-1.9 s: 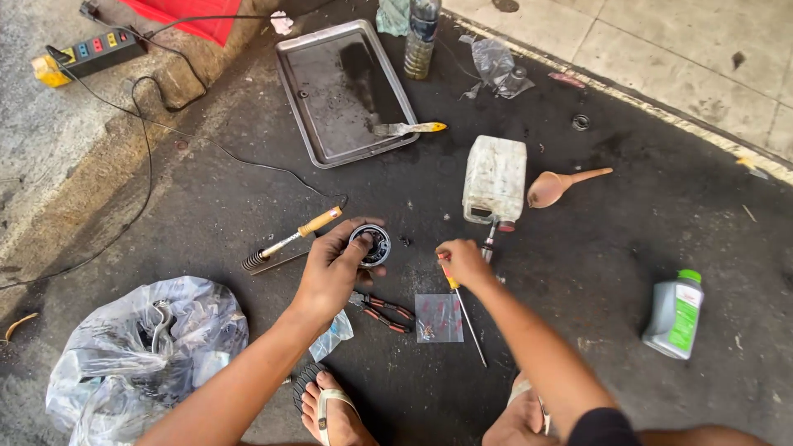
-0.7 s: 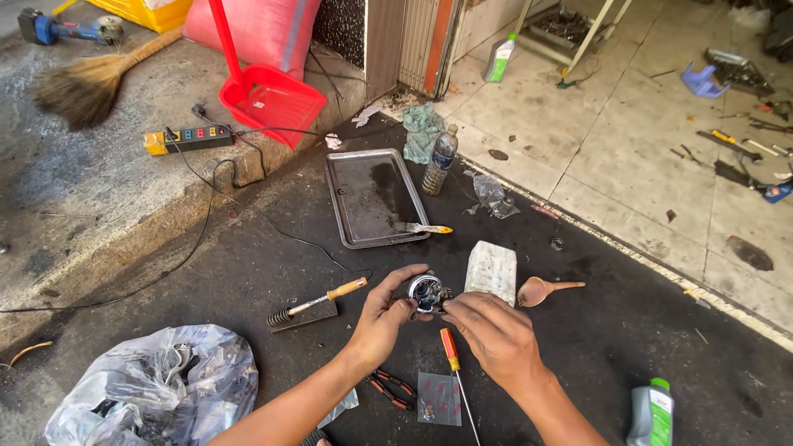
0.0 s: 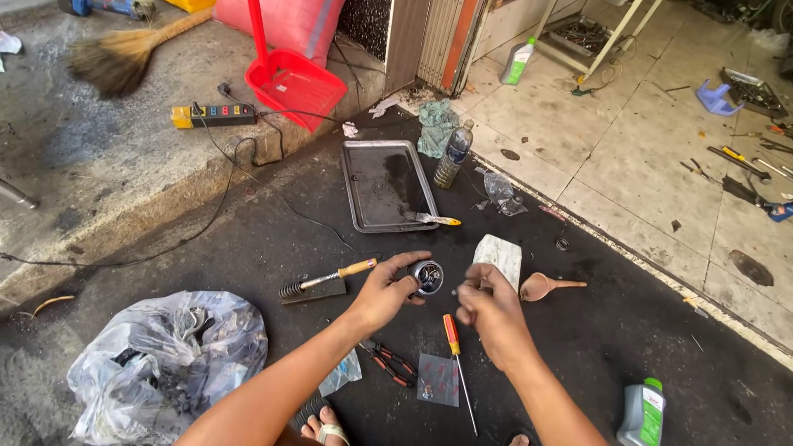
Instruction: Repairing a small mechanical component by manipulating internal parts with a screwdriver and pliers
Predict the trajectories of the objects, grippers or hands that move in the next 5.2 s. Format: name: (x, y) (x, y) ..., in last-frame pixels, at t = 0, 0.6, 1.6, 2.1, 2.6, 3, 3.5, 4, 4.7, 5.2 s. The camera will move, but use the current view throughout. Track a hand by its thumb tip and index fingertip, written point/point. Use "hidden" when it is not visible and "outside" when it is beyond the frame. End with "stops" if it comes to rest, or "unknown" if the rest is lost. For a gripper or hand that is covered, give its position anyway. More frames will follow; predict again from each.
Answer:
round metal motor end cap: (428, 276) (405, 262) (356, 277) (340, 319) (351, 344) (341, 339) (330, 361) (343, 357) (346, 370) (351, 358)
rectangular metal tray: (388, 186) (388, 186) (388, 186) (388, 186) (388, 186) (388, 186) (410, 178) (421, 212) stops
small black bushing: (356, 178) (356, 178) (356, 178) (356, 178) (356, 178) (356, 178) (356, 178) (356, 178) (356, 178) (390, 215)
small carbon brush with wire: hidden hidden hidden (432, 315) (408, 304) stops
left hand: (416, 283)/(429, 256) (406, 264)/(408, 252) (346, 280)/(352, 269) (329, 323)/(336, 308) (337, 348)/(348, 335) (329, 344)/(338, 332) (318, 367)/(326, 352) (332, 362)/(339, 347) (335, 373)/(342, 361) (339, 364)/(347, 349)
right hand: (461, 294)/(467, 277) (418, 259)/(418, 257) (373, 267)/(371, 256) (446, 328)/(449, 325) (418, 316)/(425, 313) (413, 256)/(413, 261) (424, 246)/(423, 248) (473, 286)/(470, 289) (414, 241)/(406, 234) (406, 245)/(398, 237)

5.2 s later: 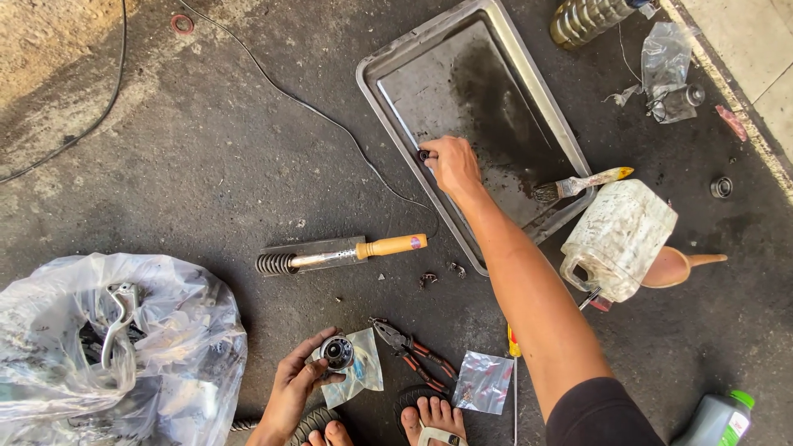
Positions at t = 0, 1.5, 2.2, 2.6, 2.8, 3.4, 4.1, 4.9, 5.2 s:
round metal motor end cap: (337, 352) (343, 345) (339, 342) (342, 340) (343, 341) (344, 339) (336, 348) (344, 363) (348, 363)
left hand: (320, 366)/(332, 332) (335, 359)/(340, 324) (331, 355)/(337, 320) (329, 354)/(337, 319) (331, 356)/(338, 320) (328, 356)/(337, 321) (325, 363)/(331, 325) (360, 384)/(347, 338) (365, 380)/(349, 338)
right hand: (432, 164)/(422, 147) (341, 359)/(330, 359) (340, 344)/(336, 344) (345, 361)/(344, 343) (350, 362)/(346, 343) (350, 367)/(336, 351) (462, 346)/(457, 329) (474, 275)/(466, 261) (443, 277)/(439, 267)

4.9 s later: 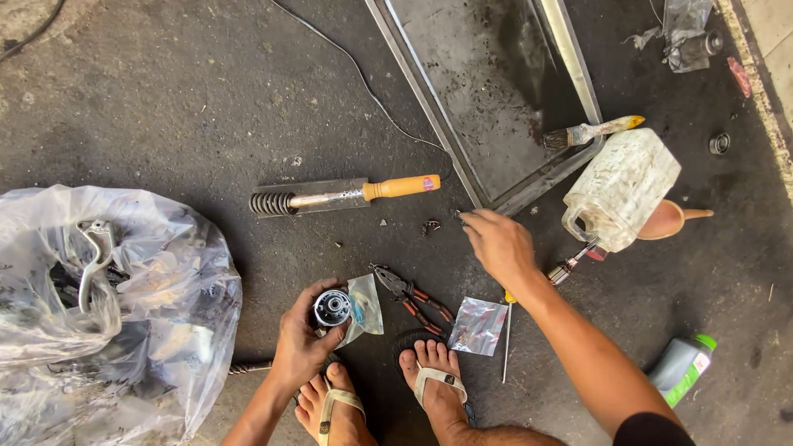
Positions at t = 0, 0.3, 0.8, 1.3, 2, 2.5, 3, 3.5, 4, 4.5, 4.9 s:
round metal motor end cap: (332, 307) (337, 307) (345, 304) (342, 303) (342, 303) (339, 299) (331, 292) (332, 291) (329, 291) (326, 284) (329, 283)
small carbon brush with wire: (431, 227) (430, 226) (350, 304) (342, 303) (342, 301) (339, 299) hidden hidden hidden hidden hidden
left hand: (348, 329)/(337, 281) (354, 324)/(340, 281) (356, 329)/(343, 283) (353, 328)/(342, 282) (350, 326)/(341, 281) (349, 321)/(338, 278) (344, 313)/(331, 271) (342, 311)/(329, 270) (338, 309)/(327, 271) (337, 302)/(324, 263) (333, 304)/(321, 261)
right hand: (471, 229)/(464, 214) (439, 229)/(435, 219) (351, 305)/(352, 307) (345, 310)/(346, 305) (345, 310)/(347, 308) (341, 309)/(339, 304) (328, 309)/(322, 296) (337, 296)/(332, 295) (336, 295)/(328, 296) (332, 277)/(325, 278) (331, 274)/(317, 269)

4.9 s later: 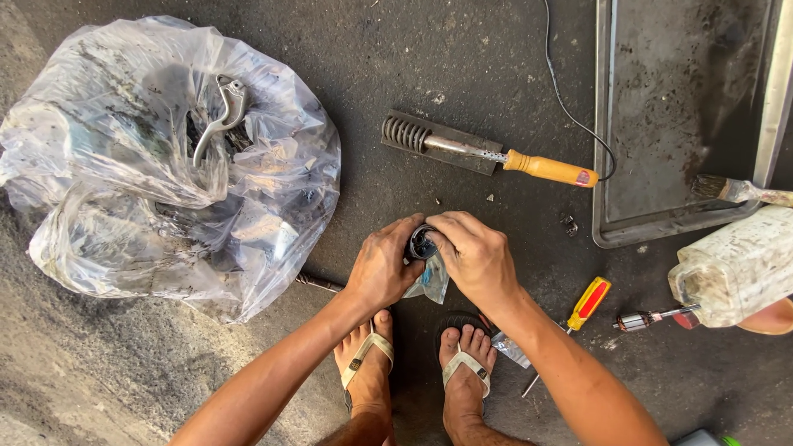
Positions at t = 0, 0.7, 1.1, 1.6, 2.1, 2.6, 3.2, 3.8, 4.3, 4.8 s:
round metal motor end cap: (421, 242) (423, 244) (420, 239) (418, 237) (415, 241) (414, 244) (410, 254) (426, 266) (434, 268) (434, 268)
small carbon brush with metal terminal: (569, 224) (569, 224) (569, 224) (569, 224) (569, 224) (569, 224) (569, 224) (516, 246) (453, 272) hidden
left hand: (418, 262)/(422, 218) (416, 266)/(421, 222) (419, 263)/(421, 219) (424, 255)/(421, 214) (430, 253)/(422, 215) (430, 260)/(424, 219) (424, 277)/(414, 234) (435, 287)/(432, 245) (432, 292)/(439, 250) (431, 289)/(444, 247)
right hand: (436, 233)/(427, 222) (436, 240)/(430, 233) (434, 237)/(426, 226) (428, 234)/(427, 224) (431, 245)/(431, 244) (431, 240)/(425, 243) (566, 256)/(574, 243) (510, 275)/(507, 266) (458, 282)/(454, 286) (454, 273)/(458, 282)

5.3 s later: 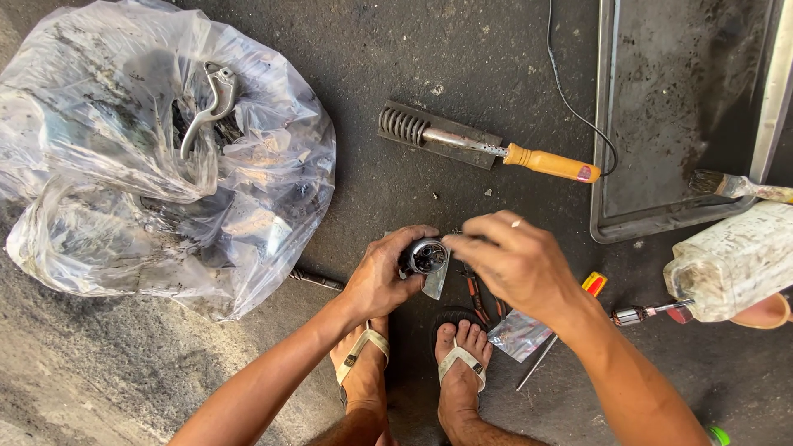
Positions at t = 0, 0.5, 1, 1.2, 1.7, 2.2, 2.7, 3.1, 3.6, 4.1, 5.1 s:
round metal motor end cap: (425, 256) (425, 256) (424, 258) (423, 256) (421, 257) (414, 262) (418, 269) (418, 265) (416, 268) (402, 260) (405, 238)
left hand: (421, 280)/(433, 236) (427, 274)/(435, 235) (421, 271)/(436, 236) (422, 267)/(433, 238) (428, 264)/(433, 239) (419, 273)/(432, 240) (421, 300)/(434, 242) (412, 294)/(430, 238) (409, 295)/(428, 242) (404, 283)/(413, 230) (399, 254)/(401, 218)
right hand: (467, 249)/(458, 249) (450, 270)/(446, 236) (435, 270)/(440, 236) (430, 270)/(438, 237) (430, 269)/(438, 238) (429, 294)/(441, 250) (437, 284)/(443, 251) (428, 293)/(421, 277) (428, 299)/(418, 279) (448, 274)/(441, 256) (444, 227)/(440, 220)

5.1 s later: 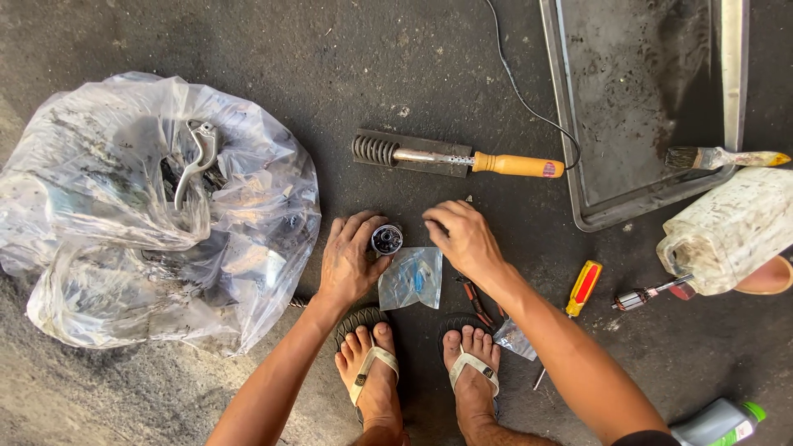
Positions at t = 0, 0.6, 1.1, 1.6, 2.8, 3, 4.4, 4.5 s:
yellow and red screwdriver: (571, 315) (571, 315) (571, 315) (571, 315) (705, 268) (647, 285) (513, 216) (507, 217)
tiny screw: hidden hidden hidden (500, 289) (426, 287) (436, 304) (373, 228) (375, 225)
left hand: (390, 257)/(385, 221) (387, 281)/(379, 256) (545, 212)/(536, 206) (483, 301)/(504, 276) (413, 292)/(412, 284) (424, 304)/(426, 278) (380, 234)/(380, 209) (380, 231)/(380, 209)
right hand: (431, 224)/(426, 219) (461, 249)/(459, 237) (453, 222)/(449, 214) (491, 295)/(488, 285) (650, 302)/(656, 282) (577, 300)/(594, 287) (457, 223)/(469, 216) (451, 220)/(463, 217)

